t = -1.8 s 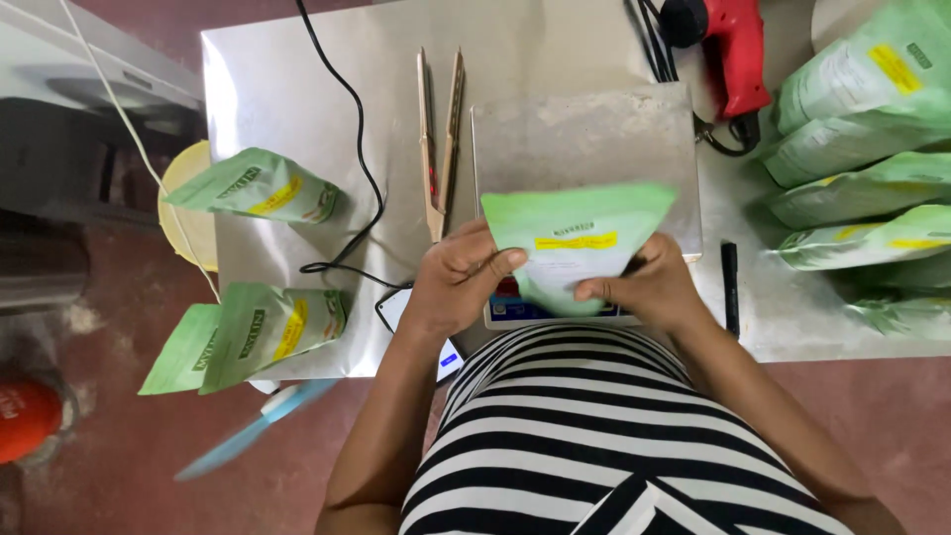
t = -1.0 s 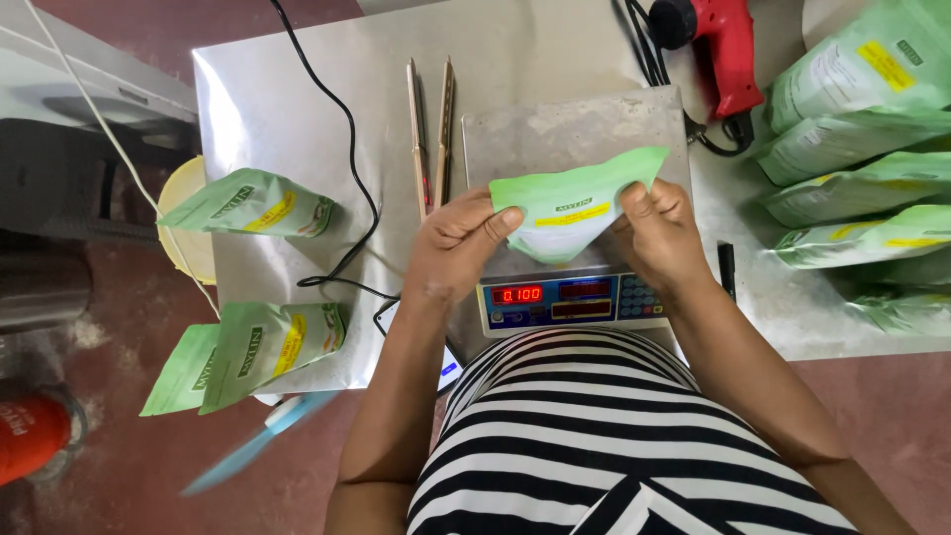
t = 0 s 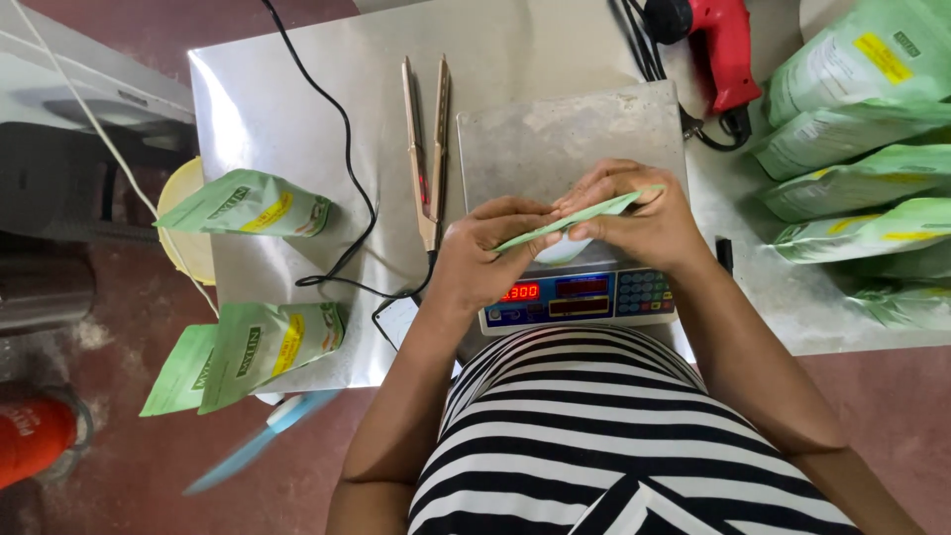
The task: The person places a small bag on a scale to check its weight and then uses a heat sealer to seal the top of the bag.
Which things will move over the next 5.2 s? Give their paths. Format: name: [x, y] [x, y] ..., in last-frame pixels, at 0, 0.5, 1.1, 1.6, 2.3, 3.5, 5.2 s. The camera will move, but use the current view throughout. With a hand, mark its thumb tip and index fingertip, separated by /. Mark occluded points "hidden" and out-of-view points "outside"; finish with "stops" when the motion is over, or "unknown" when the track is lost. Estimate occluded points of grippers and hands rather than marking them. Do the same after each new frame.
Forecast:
green pouch with yellow label: [568, 230] [561, 221] [567, 201] [569, 192] [562, 198] stops
gold flat iron heat sealer: [428, 152] [428, 152] [428, 152] [428, 152] [411, 118] [494, 200] [503, 190]
left hand: [560, 238]/[558, 225] [536, 235]/[543, 227] [519, 205]/[541, 212] [413, 160]/[394, 135] [410, 186]/[398, 185] [403, 229]/[378, 199] [402, 215]/[382, 222]
right hand: [561, 241]/[565, 216] [576, 210]/[581, 204] [637, 151]/[621, 161] [669, 146]/[628, 128] [740, 137]/[712, 136] [625, 111]/[589, 96] [596, 96]/[613, 106]

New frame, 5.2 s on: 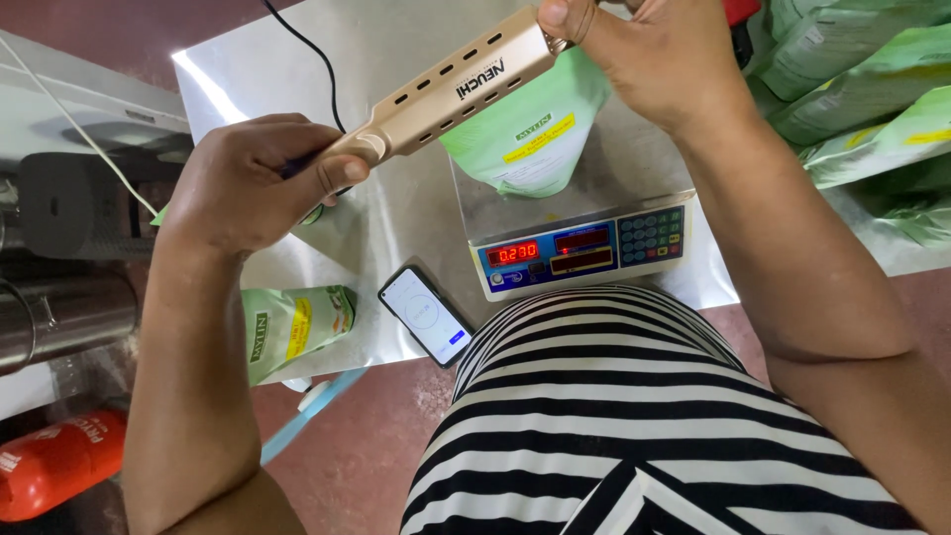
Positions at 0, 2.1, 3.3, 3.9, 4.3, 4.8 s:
gold flat iron heat sealer: [438, 101] [488, 72] [481, 67] [485, 75] [496, 82] [503, 79]
left hand: [363, 160]/[349, 174] [433, 152]/[390, 142] [427, 155]/[386, 139] [436, 165]/[393, 159] [433, 164]/[419, 162] [430, 151]/[415, 155]
right hand: [546, 3]/[568, 13] outside outside outside outside outside/[627, 4]

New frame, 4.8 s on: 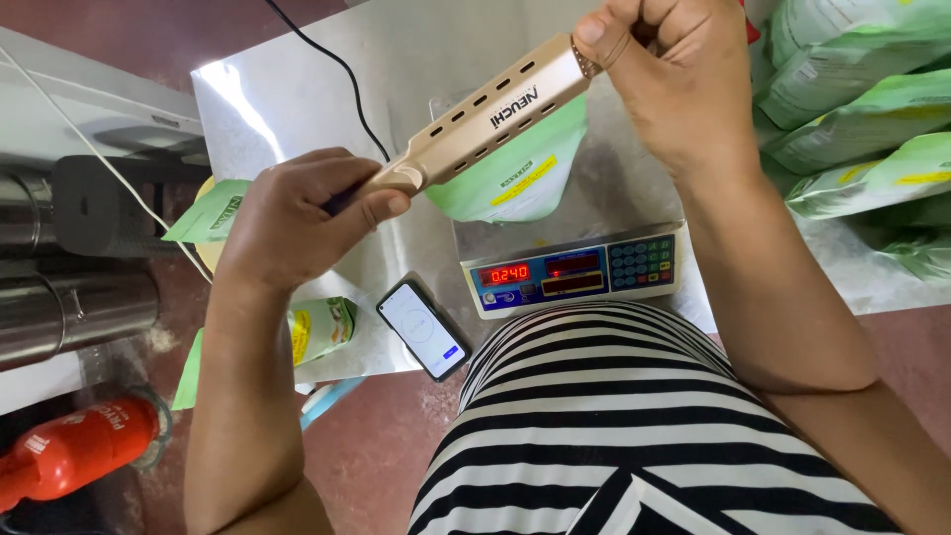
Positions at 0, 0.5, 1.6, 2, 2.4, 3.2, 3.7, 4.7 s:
gold flat iron heat sealer: [473, 128] [452, 117] [448, 118] [454, 118] [457, 118] [460, 118] [423, 125] [410, 146]
left hand: [403, 193]/[392, 194] [404, 192]/[379, 158] [399, 184]/[375, 184] [404, 184]/[360, 199] [406, 178]/[369, 201] [409, 183]/[376, 184] [363, 196]/[345, 194] [364, 212]/[349, 204]
right hand: [579, 14]/[590, 61] outside/[574, 34] [562, 7]/[557, 5] [560, 8]/[568, 33] [557, 6]/[574, 27] outside/[581, 46] [523, 31]/[530, 35] [493, 46]/[505, 71]

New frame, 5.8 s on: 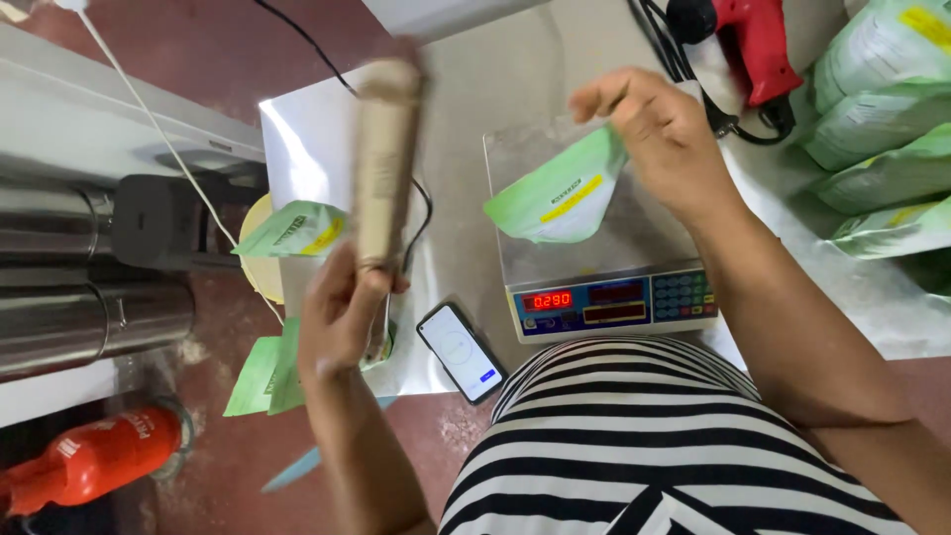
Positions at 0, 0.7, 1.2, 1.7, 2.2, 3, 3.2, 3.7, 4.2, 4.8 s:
green pouch with yellow label: [566, 195] [561, 189] [572, 184] [578, 186] [584, 184] [584, 184] [584, 184] [584, 184] [584, 184] [560, 175]
gold flat iron heat sealer: [382, 201] [404, 227] [488, 161] [514, 148] [515, 136] [522, 144] [525, 145] [526, 148] [526, 153] [417, 145]
left hand: [381, 272]/[393, 254] [401, 298]/[416, 286] [457, 235]/[428, 234] [469, 210]/[444, 213] [468, 197]/[437, 204] [479, 203]/[420, 218] [478, 205]/[421, 217] [479, 208]/[440, 218] [475, 212]/[466, 215] [435, 185]/[417, 194]
right hand: [618, 105]/[575, 107] [597, 105]/[571, 126] [615, 115]/[614, 128] [615, 118]/[623, 136] [671, 73]/[626, 82] [637, 61]/[636, 75] [640, 60]/[639, 78] [636, 62]/[642, 84] [638, 64]/[648, 92] [597, 103]/[589, 89]

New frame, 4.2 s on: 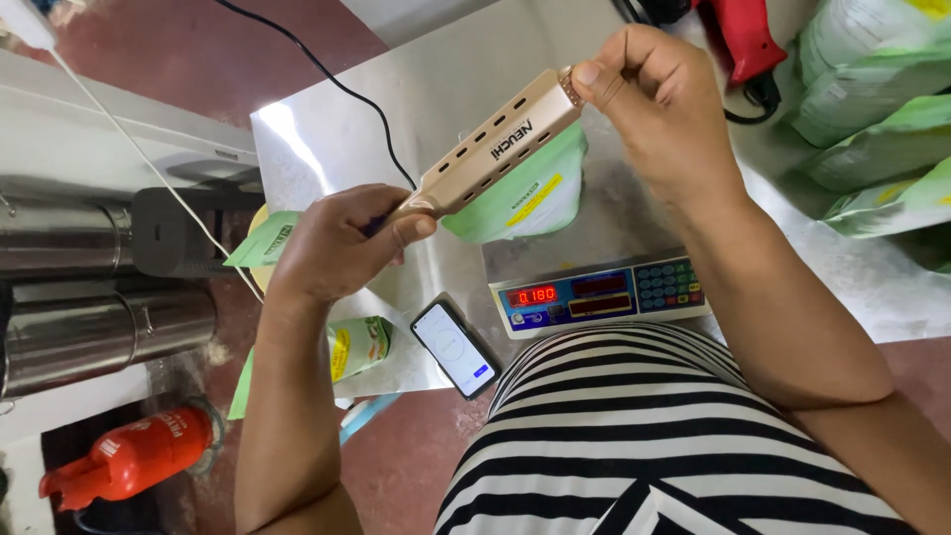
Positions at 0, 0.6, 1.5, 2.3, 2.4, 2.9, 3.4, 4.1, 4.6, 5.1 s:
green pouch with yellow label: [529, 195] [509, 182] [529, 188] [546, 201] [538, 190] [780, 284] [944, 312] [899, 254] stops
gold flat iron heat sealer: [481, 159] [396, 149] [440, 179] stops
green pouch with yellow label: [263, 241] [263, 241] [263, 241] [263, 241] [263, 241] [263, 241] [263, 241] [263, 241] [263, 241] [296, 248]
left hand: [432, 221]/[428, 222] [414, 189]/[399, 197] [395, 176]/[398, 153] [420, 232]/[418, 219] [392, 260]/[386, 236] [529, 312]/[534, 305] [679, 327]/[675, 326] [644, 328]/[639, 324] [480, 288]/[476, 281] [267, 231]/[272, 218]
right hand: [576, 65]/[590, 92] [540, 107]/[535, 92] [578, 123]/[562, 126] [583, 180]/[587, 168] [577, 186]/[584, 167] [874, 283]/[887, 261] outside [903, 223]/outside unknown

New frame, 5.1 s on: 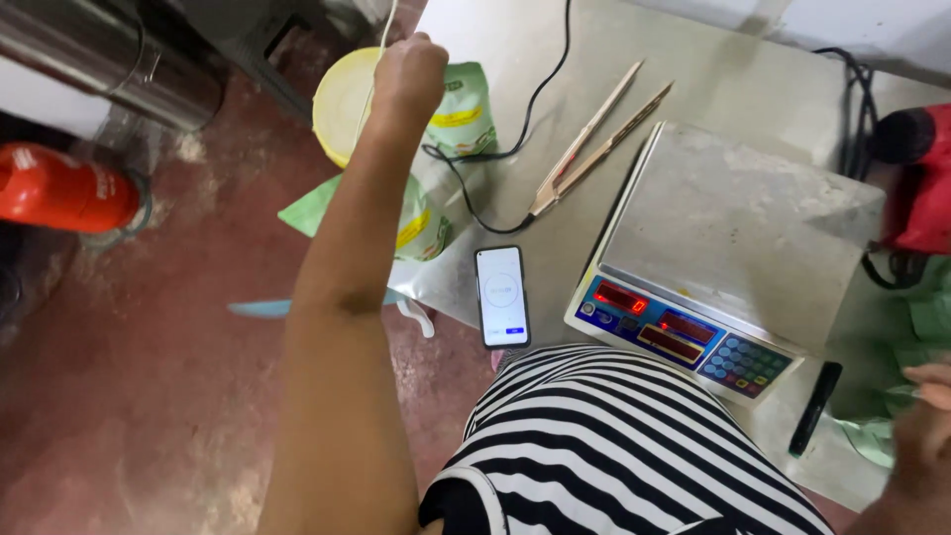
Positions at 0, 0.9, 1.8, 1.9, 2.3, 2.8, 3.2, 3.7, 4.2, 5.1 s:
green pouch with yellow label: [459, 113] [647, 301] [749, 282] [741, 284] [743, 247] [744, 211] [702, 227] [698, 242] [704, 230] [712, 243]
left hand: [418, 79]/[430, 69] [709, 260]/[650, 235] [705, 259]/[686, 257] [706, 252]/[679, 247] [698, 164]/[679, 178] [743, 266]/[748, 191] [680, 239]/[687, 215] [671, 220]/[677, 219] [669, 196]/[670, 220] [665, 145]/[712, 157]
right hand: [934, 391]/[894, 382] [625, 359]/[638, 290] [679, 337]/[713, 279] [680, 334]/[715, 279] [689, 291]/[736, 252] [669, 272]/[749, 229] [771, 235]/[770, 227] [754, 256]/[759, 248] [764, 237]/[745, 249] [795, 260]/[756, 254]

